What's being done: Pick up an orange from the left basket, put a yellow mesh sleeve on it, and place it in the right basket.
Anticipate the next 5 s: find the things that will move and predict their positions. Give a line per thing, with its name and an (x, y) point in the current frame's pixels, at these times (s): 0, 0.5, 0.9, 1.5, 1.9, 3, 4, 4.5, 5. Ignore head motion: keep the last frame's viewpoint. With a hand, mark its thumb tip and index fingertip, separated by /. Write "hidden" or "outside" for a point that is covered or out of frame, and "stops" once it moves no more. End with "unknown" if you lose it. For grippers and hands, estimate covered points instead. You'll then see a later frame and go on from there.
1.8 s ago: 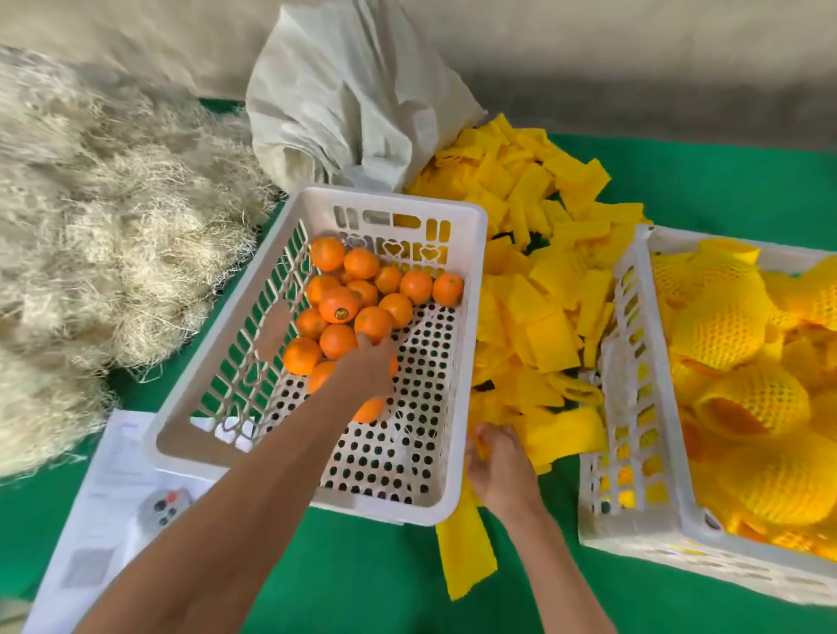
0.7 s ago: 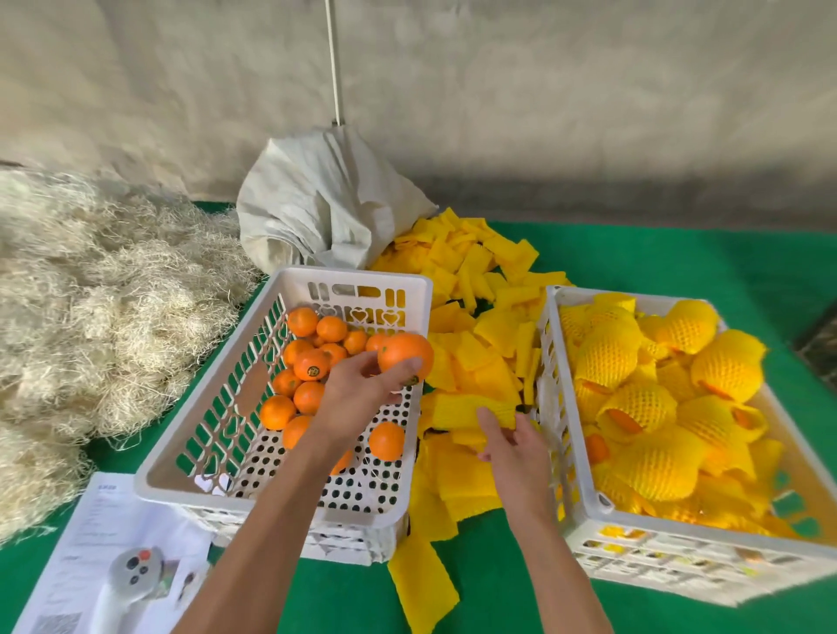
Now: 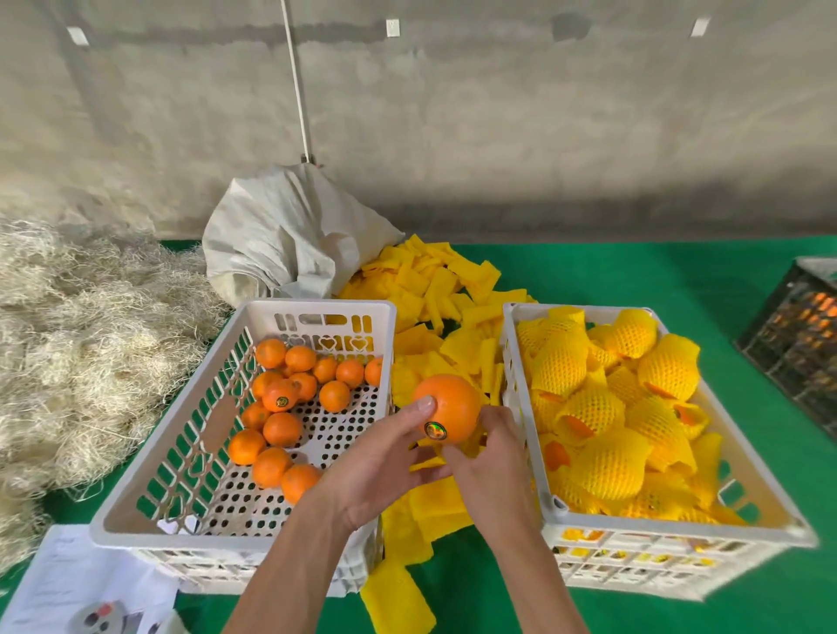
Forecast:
orange: (446, 408) (432, 418) (424, 433) (406, 405) (422, 390) (721, 477) stops
yellow mesh sleeve: (458, 447) (449, 448) (430, 416) (422, 392) (429, 381) (721, 474) stops
orange: (359, 473) (359, 473) (359, 473) (359, 473) (359, 473) (359, 473) (357, 465) (343, 426) (369, 396)
yellow mesh sleeve: hidden hidden hidden hidden hidden hidden (425, 490) (436, 488) (421, 409)
left hand: (442, 408)/(453, 402) (434, 410)/(438, 428) (450, 442)/(414, 462) (427, 404)/(400, 406) (423, 384)/(399, 388) (580, 383)/(575, 358) (363, 468)/(355, 442) (365, 419)/(339, 430) (370, 372)/(386, 372)
right hand: (437, 433)/(456, 413) (458, 421)/(446, 407) (445, 407)/(439, 391) (441, 418)/(447, 408) (434, 412)/(445, 395) (599, 427)/(612, 408) (410, 496)/(421, 485) (423, 510)/(427, 517) (420, 417)/(429, 411)

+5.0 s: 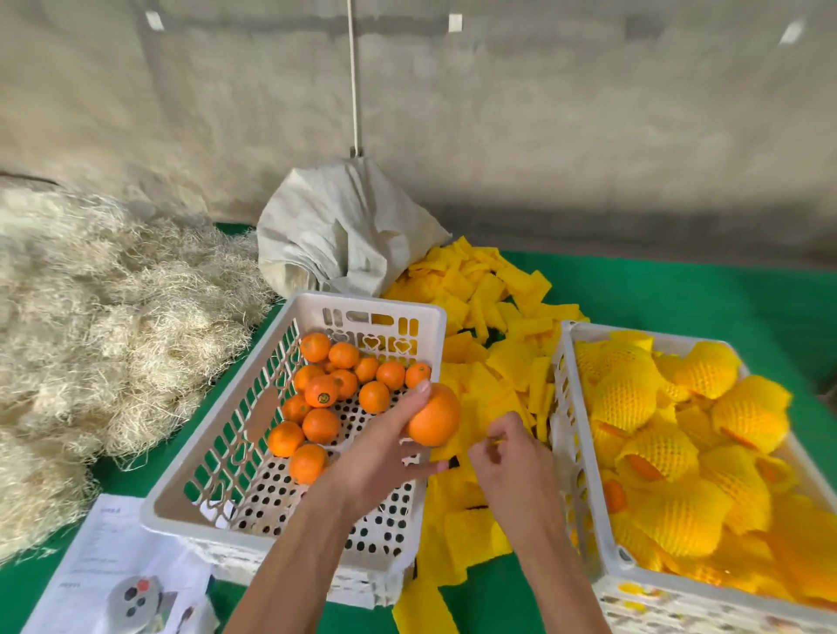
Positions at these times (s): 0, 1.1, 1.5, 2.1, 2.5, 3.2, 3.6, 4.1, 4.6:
orange: (430, 414) (463, 427) (455, 421) (485, 428) (513, 438) (702, 413) stops
yellow mesh sleeve: (477, 431) (488, 409) (465, 405) (488, 405) (517, 421) (703, 409) stops
orange: (340, 486) (340, 486) (340, 486) (340, 486) (340, 486) (340, 486) (340, 486) (346, 493) (341, 504)
left hand: (435, 390)/(445, 389) (465, 402)/(479, 433) (482, 421)/(463, 422) (520, 452)/(485, 384) (550, 450)/(521, 399) (698, 421)/(677, 358) (551, 409)/(546, 372) (379, 482)/(372, 468) (344, 514)/(347, 489)
right hand: (476, 439)/(486, 434) (490, 422)/(490, 414) (499, 433)/(493, 417) (516, 430)/(520, 393) (564, 447)/(553, 432) (699, 460)/(703, 429) (556, 450)/(558, 421) (443, 531)/(450, 491) (471, 502)/(467, 495)

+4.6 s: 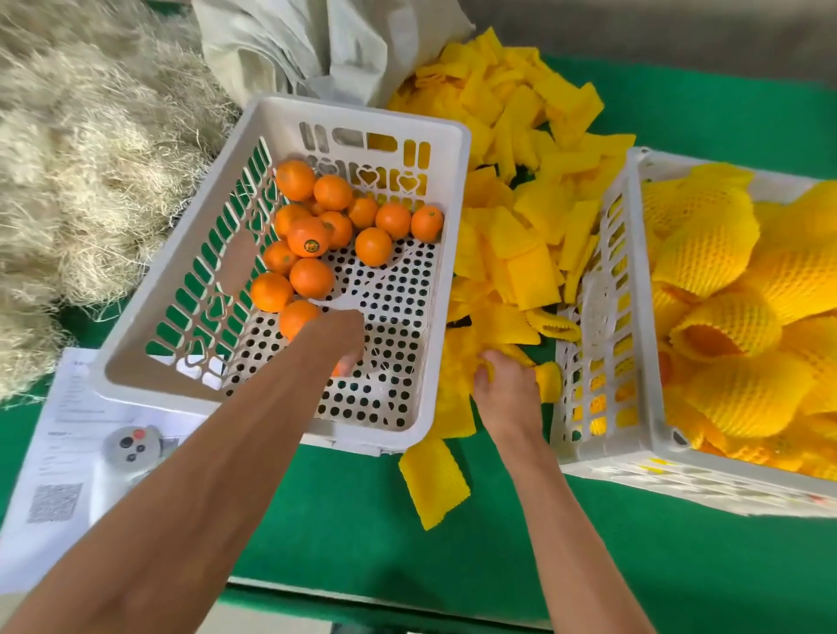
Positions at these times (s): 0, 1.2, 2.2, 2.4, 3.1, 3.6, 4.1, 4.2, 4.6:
orange: (340, 362) (520, 287) (492, 297) (515, 300) (523, 288) (594, 276) outside outside outside
yellow mesh sleeve: (494, 358) (534, 300) (509, 278) (511, 262) (513, 256) (592, 249) outside outside outside
left hand: (343, 373)/(346, 347) (519, 273)/(522, 265) (508, 295)/(445, 239) (483, 293)/(514, 275) (523, 283)/(493, 212) (634, 283)/(585, 196) outside outside (714, 297)/(708, 251)
right hand: (485, 366)/(481, 358) (491, 309)/(505, 288) (541, 314)/(544, 301) (554, 312)/(562, 278) (553, 310)/(582, 269) (636, 314)/(633, 282) outside outside (702, 346)/(722, 320)

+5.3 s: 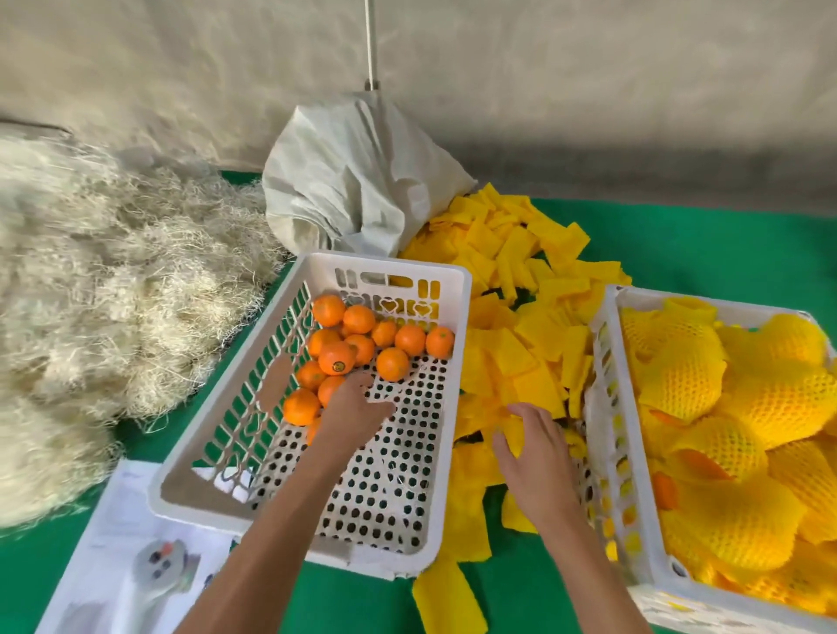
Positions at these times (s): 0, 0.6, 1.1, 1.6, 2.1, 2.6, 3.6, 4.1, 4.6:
orange: (333, 391) (340, 391) (396, 389) (491, 387) (518, 397) (538, 426) (534, 424) (512, 433) (524, 420)
yellow mesh sleeve: hidden (497, 400) (503, 389) (525, 378) (532, 413) (550, 441) (539, 397) (523, 410) (526, 395)
left hand: (392, 404)/(370, 375) (352, 385)/(321, 375) (407, 388)/(378, 391) (493, 376)/(499, 372) (518, 382)/(560, 411) (549, 412)/(541, 424) (558, 426)/(531, 377) (529, 412)/(484, 405) (565, 453)/(527, 401)
right hand: (497, 430)/(506, 406) (472, 411)/(475, 407) (491, 390)/(483, 409) (533, 379)/(524, 375) (543, 421)/(541, 393) (586, 406)/(574, 409) (579, 433)/(585, 401) (564, 443)/(555, 433) (572, 429)/(578, 396)

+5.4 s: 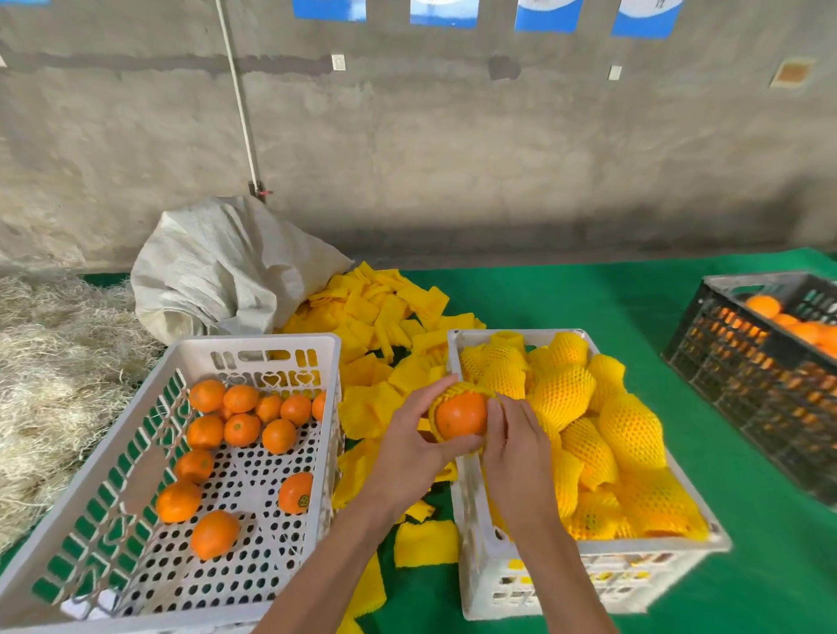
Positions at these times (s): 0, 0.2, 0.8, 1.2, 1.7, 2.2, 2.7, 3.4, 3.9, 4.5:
orange: (462, 416) (494, 396) (534, 328) stops
yellow mesh sleeve: (458, 396) (499, 381) (535, 318) (534, 329) (532, 337) stops
orange: (214, 533) (214, 533) (214, 533) (214, 533) (214, 533) (214, 533) (224, 533) (271, 423) (333, 390) (331, 416)
yellow mesh sleeve: hidden hidden hidden hidden hidden hidden (373, 456) (366, 431) (381, 386) (382, 402)
left hand: (482, 433)/(456, 374) (515, 401)/(491, 353) (559, 331)/(530, 300) (533, 342)/(536, 323) (414, 359)/(412, 348) (253, 496)/(236, 473) (231, 530)/(223, 512) (291, 423)/(290, 401) (371, 383)/(347, 362) (343, 403)/(346, 391)
right hand: (492, 406)/(485, 399) (532, 397)/(532, 386) (575, 338)/(572, 337) (566, 351)/(565, 352) (455, 363)/(451, 367) (347, 428)/(344, 434) (354, 482)/(358, 466) (358, 433)/(369, 418) (377, 386)/(394, 366) (403, 390)/(398, 394)

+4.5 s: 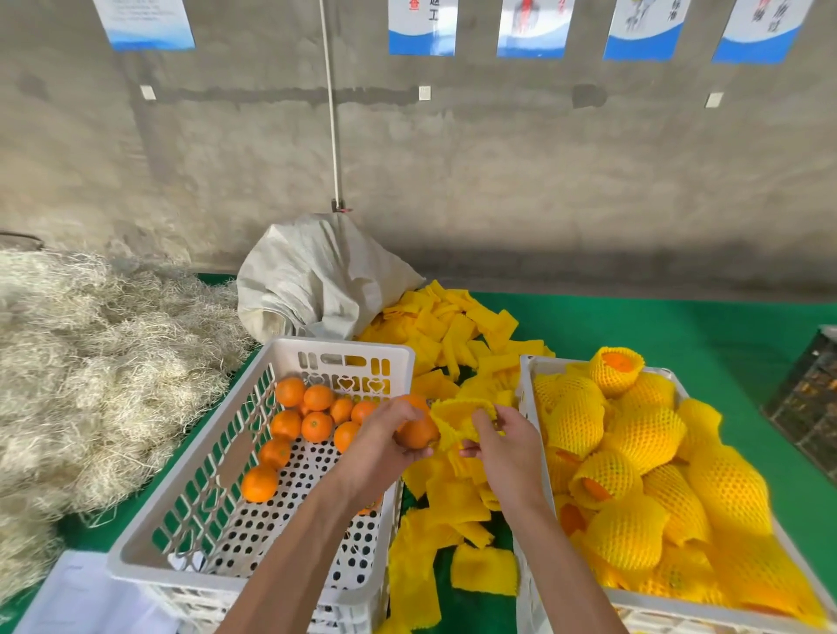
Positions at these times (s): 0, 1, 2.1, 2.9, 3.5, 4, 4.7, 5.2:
orange: (415, 424) (424, 437) (425, 415) (642, 473) (704, 566) stops
yellow mesh sleeve: (462, 417) (450, 422) (431, 404) (641, 467) (704, 563) stops
orange with sticker: (369, 505) (369, 505) (369, 505) (369, 505) (369, 505) (369, 505) (366, 482) (373, 400)
yellow mesh sleeve: hidden hidden hidden hidden hidden (466, 459) (456, 491) (444, 405)
left hand: (429, 412)/(427, 402) (428, 416)/(429, 428) (441, 414)/(416, 396) (592, 449)/(626, 422) (597, 456)/(615, 447) (379, 421)/(383, 418) (371, 494)/(368, 472) (389, 389)/(381, 396)
right hand: (482, 408)/(476, 412) (462, 397)/(463, 392) (466, 428)/(466, 404) (641, 451)/(671, 439) (613, 463)/(620, 448) (451, 454)/(455, 439) (435, 495)/(450, 494) (440, 401)/(445, 399)

